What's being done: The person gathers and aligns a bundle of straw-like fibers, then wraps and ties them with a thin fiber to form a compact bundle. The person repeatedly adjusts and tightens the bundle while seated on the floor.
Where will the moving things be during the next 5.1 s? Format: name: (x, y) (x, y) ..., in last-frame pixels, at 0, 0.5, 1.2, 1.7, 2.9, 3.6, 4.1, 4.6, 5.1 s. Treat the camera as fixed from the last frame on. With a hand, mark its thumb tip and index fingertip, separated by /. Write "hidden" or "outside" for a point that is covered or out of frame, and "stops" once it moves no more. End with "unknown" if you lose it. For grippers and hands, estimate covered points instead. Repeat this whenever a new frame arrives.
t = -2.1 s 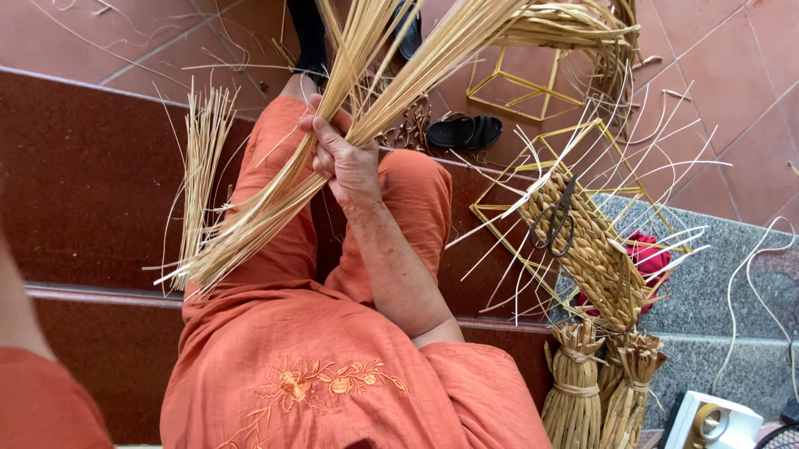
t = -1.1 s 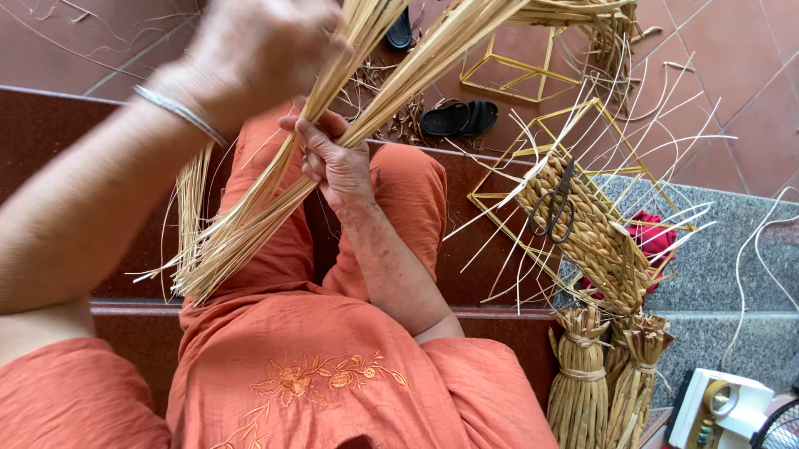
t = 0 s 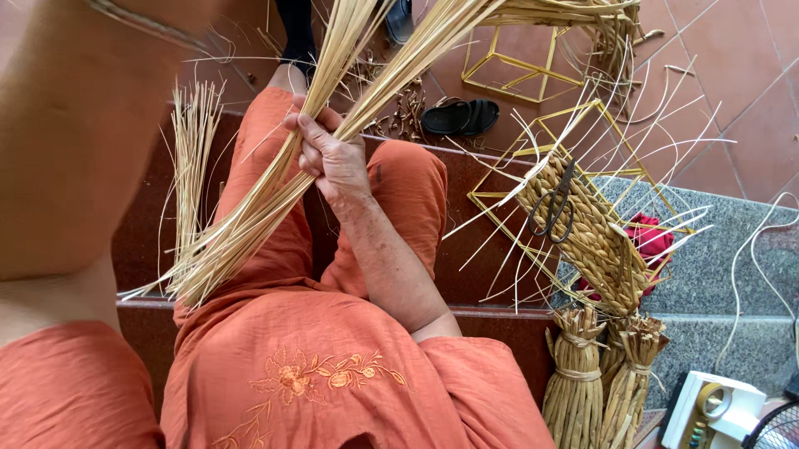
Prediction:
right hand: (310, 117)/(299, 101) (304, 120)/(298, 108) (323, 107)/(311, 108) (322, 110)/(308, 111) (311, 117)/(307, 116) (311, 116)/(308, 119) (315, 117)/(312, 113) (315, 120)/(313, 119) (314, 125)/(308, 116)

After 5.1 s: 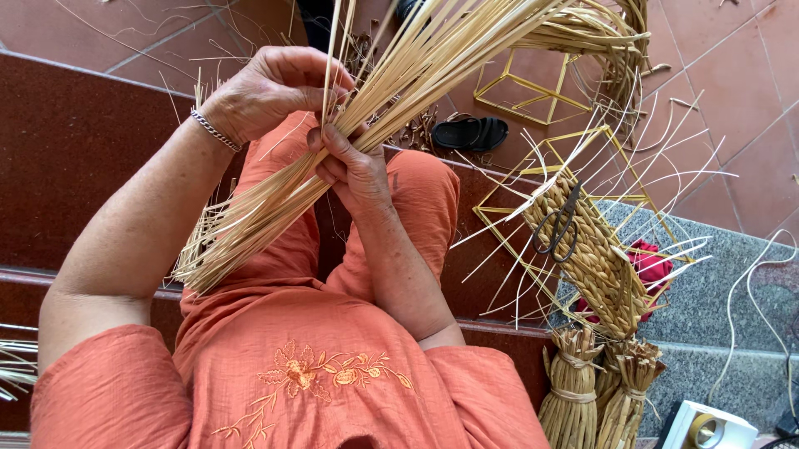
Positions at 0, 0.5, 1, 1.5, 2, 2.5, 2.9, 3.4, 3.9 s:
long bundle of pale straw fibers: (360, 121) (364, 124) (364, 125) (371, 123) (381, 123) (383, 122) (383, 121) (377, 115) (375, 115)
left hand: (331, 97)/(345, 82) (325, 96)/(322, 95) (310, 120)/(308, 120) (298, 140)/(299, 144) (241, 63)/(229, 5) (349, 39)/(347, 48) unknown
right hand: (334, 128)/(329, 119) (341, 125)/(332, 112) (344, 124)/(331, 108) (348, 119)/(330, 120) (357, 119)/(346, 115) (353, 123)/(341, 121) (354, 118)/(343, 118) (365, 118)/(362, 106) (363, 120)/(370, 121)

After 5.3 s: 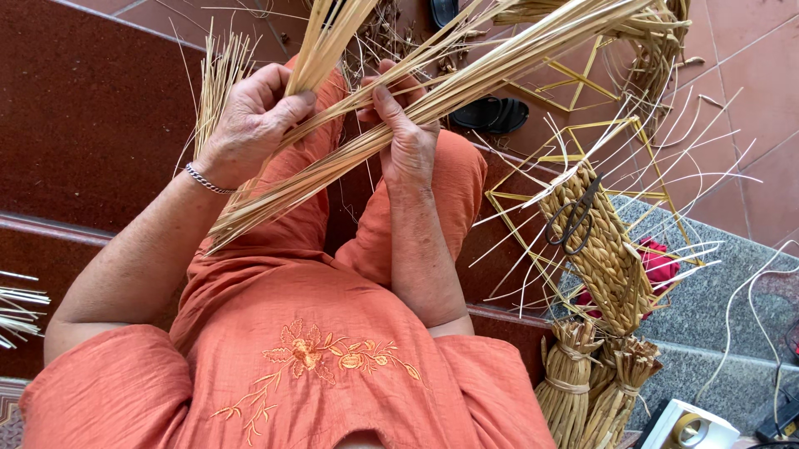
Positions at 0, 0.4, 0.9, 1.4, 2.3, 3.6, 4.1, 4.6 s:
long bundle of pale straw fibers: (387, 100) (390, 99) (385, 102) (381, 103) (361, 94) (365, 81) (348, 81) (333, 86)
left hand: (312, 100)/(313, 97) (326, 121)/(323, 113) (321, 109)/(322, 97) (315, 101)/(320, 100) (322, 106)/(329, 96) (334, 137)/(339, 101) (325, 116)/(335, 102) (317, 107)/(322, 87)
right hand: (379, 91)/(387, 65) (377, 93)/(387, 71) (378, 95)/(387, 73) (402, 89)/(386, 69) (379, 94)/(386, 74) (372, 93)/(374, 77) (368, 92)/(375, 72) (378, 87)/(373, 72)

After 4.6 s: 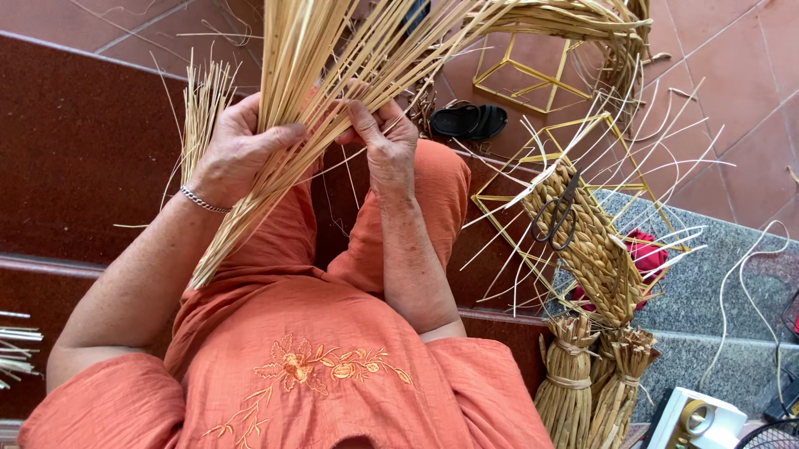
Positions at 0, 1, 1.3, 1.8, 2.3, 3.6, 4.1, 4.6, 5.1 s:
long bundle of pale straw fibers: (312, 106) (329, 78) (365, 105) (477, 83) (456, 113) (281, 122) (182, 159) (175, 136) (159, 150)
left hand: (298, 127)/(302, 108) (308, 139)/(314, 121) (337, 187)/(327, 146) (346, 157)/(338, 148) (419, 158)/(419, 140) (93, 70)/(108, 49) (150, 145)/(198, 109) (113, 160)/(172, 76) (77, 171)/(128, 98)
right hand: (356, 103)/(351, 89) (363, 102)/(354, 82) (351, 107)/(342, 97) (498, 51)/(478, 57) (421, 92)/(419, 99) (298, 117)/(296, 102) (189, 141)/(213, 64) (162, 104)/(163, 52) (125, 136)/(130, 70)

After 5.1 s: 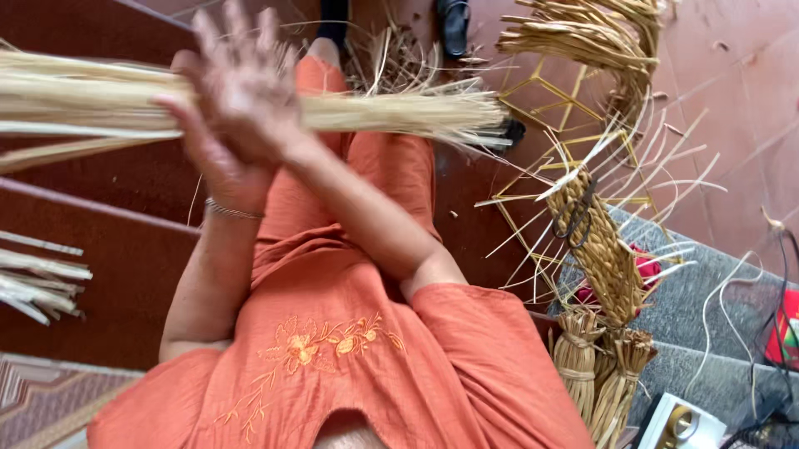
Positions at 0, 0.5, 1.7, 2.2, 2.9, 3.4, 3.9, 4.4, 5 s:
long bundle of pale straw fibers: (225, 105) (221, 104) (214, 65) (248, 65) (251, 80) (275, 40) (221, 92) (236, 72) (261, 68)
left hand: (159, 107)/(208, 50) (148, 107)/(213, 40) (76, 33)/(145, 56) (3, 40)/(51, 72) (76, 58)/(108, 39) (263, 102)/(287, 70) (301, 76)/(329, 59) (253, 63)/(301, 21) (233, 56)/(290, 19)
right hand: (192, 88)/(207, 28) (183, 98)/(203, 33) (281, 116)/(244, 6) (337, 70)/(326, 61) (336, 128)/(322, 107) (355, 101)/(349, 78) (337, 124)/(353, 61) (283, 84)/(293, 44) (256, 43)/(278, 1)

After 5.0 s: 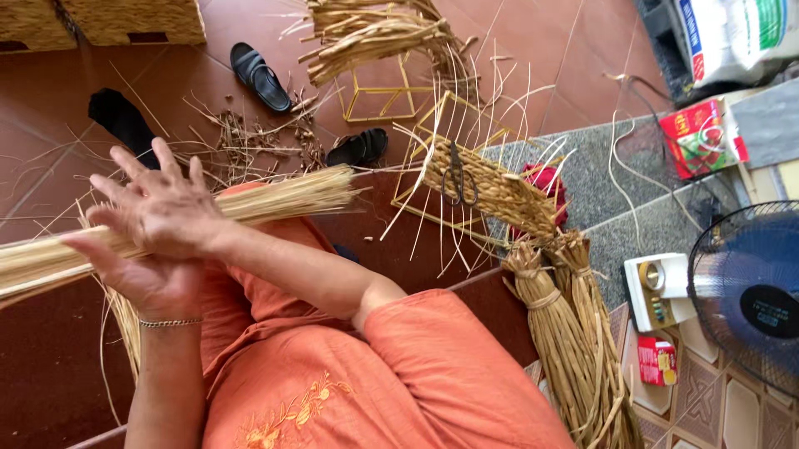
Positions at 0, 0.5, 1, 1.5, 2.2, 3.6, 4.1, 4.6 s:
long bundle of pale straw fibers: (112, 243) (116, 245) (123, 252) (137, 262) (125, 256) (76, 301) (98, 251) (97, 253)
left hand: (73, 257)/(114, 186) (75, 254)/(93, 208) (90, 257)/(97, 204) (140, 256)/(137, 218) (81, 295)/(96, 236) (121, 241)/(137, 188) (119, 232)/(143, 187) (107, 252)/(120, 210)
right hand: (93, 228)/(93, 178) (92, 248)/(82, 201) (103, 263)/(98, 217) (138, 256)/(127, 212) (248, 225)/(234, 214) (121, 216)/(99, 165) (147, 227)/(131, 184) (127, 252)/(117, 206)

